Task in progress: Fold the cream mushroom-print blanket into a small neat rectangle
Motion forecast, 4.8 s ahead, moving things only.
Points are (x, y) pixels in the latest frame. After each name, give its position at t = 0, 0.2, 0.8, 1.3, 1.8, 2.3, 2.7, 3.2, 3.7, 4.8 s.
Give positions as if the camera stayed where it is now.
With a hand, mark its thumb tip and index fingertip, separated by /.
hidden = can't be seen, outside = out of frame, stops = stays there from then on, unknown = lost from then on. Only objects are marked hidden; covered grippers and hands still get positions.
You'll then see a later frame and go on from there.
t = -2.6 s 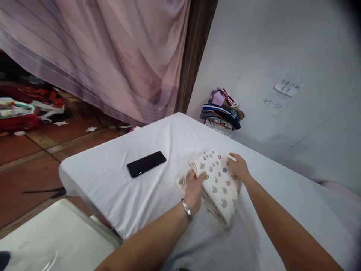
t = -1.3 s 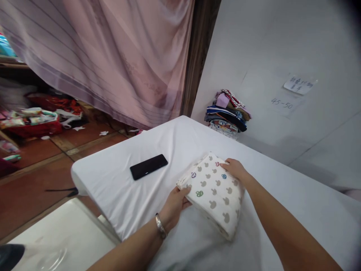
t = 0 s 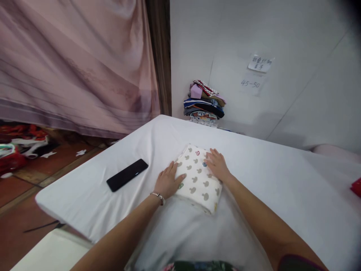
cream mushroom-print blanket: (197, 178) (198, 177) (197, 179) (207, 132) (216, 167) (225, 162) (216, 169) (218, 173) (218, 172) (221, 180)
left hand: (184, 175)/(179, 165) (180, 170)/(175, 163) (181, 168)/(180, 172) (212, 122)/(209, 117) (205, 184)/(212, 183) (209, 163)/(212, 155) (208, 187)/(215, 186) (200, 196)/(207, 192) (192, 182)/(189, 182) (195, 193)/(198, 189)
right hand: (206, 161)/(206, 155) (221, 164)/(224, 158) (219, 181)/(218, 174) (235, 179)/(234, 172) (255, 176)/(254, 173) (240, 185)/(235, 174) (246, 175)/(241, 173) (244, 185)/(246, 175) (243, 184)/(248, 175) (232, 202)/(226, 195)

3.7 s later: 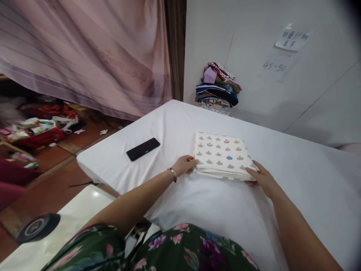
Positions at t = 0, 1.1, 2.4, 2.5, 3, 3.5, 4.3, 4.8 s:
left hand: (198, 161)/(195, 161) (199, 169)/(203, 167) (199, 174)/(202, 171) (200, 174)/(202, 170) (205, 174)/(208, 170) (204, 174)/(207, 173) (218, 166)/(216, 155) (218, 166)/(217, 154)
right hand: (247, 168)/(253, 161) (233, 181)/(229, 175) (262, 182)/(258, 174) (271, 185)/(267, 178) (257, 185)/(255, 177) (258, 186)/(255, 182) (236, 156)/(241, 150) (234, 148)/(238, 141)

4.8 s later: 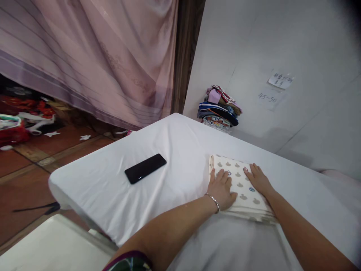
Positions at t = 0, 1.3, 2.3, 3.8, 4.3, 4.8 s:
left hand: (238, 194)/(233, 178) (215, 170)/(213, 168) (215, 157)/(213, 165) (215, 180)/(213, 181) (233, 171)/(227, 164) (229, 172)/(222, 161)
right hand: (246, 171)/(248, 164) (247, 173)/(246, 168) (245, 171)/(249, 165) (244, 170)/(247, 165) (243, 170)/(246, 164) (268, 179)/(263, 179)

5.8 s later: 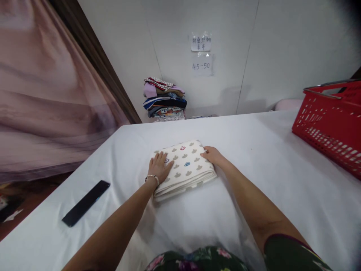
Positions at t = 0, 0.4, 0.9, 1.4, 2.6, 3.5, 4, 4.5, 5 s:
left hand: (172, 161)/(167, 153) (178, 171)/(177, 166) (187, 180)/(188, 178) (188, 178)/(189, 179) (179, 171)/(178, 162) (172, 171)/(171, 163) (177, 174)/(175, 164) (176, 174)/(175, 165) (162, 171)/(154, 164)
right hand: (201, 155)/(201, 152) (206, 163)/(207, 164) (209, 174)/(208, 176) (209, 173)/(207, 175) (202, 180)/(204, 187) (190, 184)/(191, 189) (199, 185)/(198, 190) (202, 176)/(206, 182) (208, 167)/(211, 168)

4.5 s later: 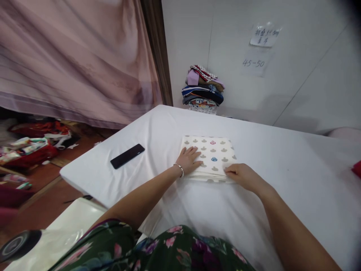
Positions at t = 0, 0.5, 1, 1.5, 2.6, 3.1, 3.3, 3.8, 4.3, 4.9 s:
cream mushroom-print blanket: (208, 157) (208, 158) (208, 159) (228, 161) (221, 157) (224, 157) (223, 158) (224, 157) (227, 155) (229, 158)
left hand: (202, 162)/(201, 153) (189, 154)/(183, 145) (188, 148)/(180, 147) (204, 167)/(202, 163) (196, 153)/(198, 145) (198, 153)/(202, 149) (202, 156)/(207, 148) (214, 175)/(220, 173) (231, 187)/(235, 176) (229, 184)/(236, 174)
right hand: (229, 173)/(230, 180) (235, 167)/(236, 169) (231, 163)/(235, 154) (256, 150)/(253, 144) (227, 185)/(227, 176) (229, 189)/(225, 180) (231, 187)/(229, 180) (246, 183)/(246, 187) (238, 183)/(240, 188) (235, 184)/(237, 189)

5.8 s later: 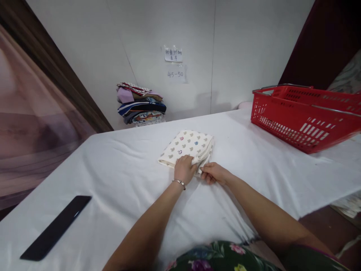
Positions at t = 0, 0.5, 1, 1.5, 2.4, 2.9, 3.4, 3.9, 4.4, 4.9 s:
left hand: (194, 165)/(194, 163) (195, 168)/(196, 165) (199, 172)/(198, 164) (191, 169)/(195, 166) (191, 172)/(196, 168) (191, 170)/(197, 168) (191, 172)/(196, 166) (203, 172)/(197, 163) (193, 168)/(195, 164) (195, 168)/(195, 163)
right hand: (199, 168)/(203, 174) (199, 173)/(201, 178) (206, 176)/(203, 177) (210, 159)/(210, 156) (211, 141)/(214, 137) (212, 135)/(211, 136) (210, 144)/(212, 142) (208, 151)/(208, 150) (206, 157)/(205, 154) (206, 162)/(209, 155)

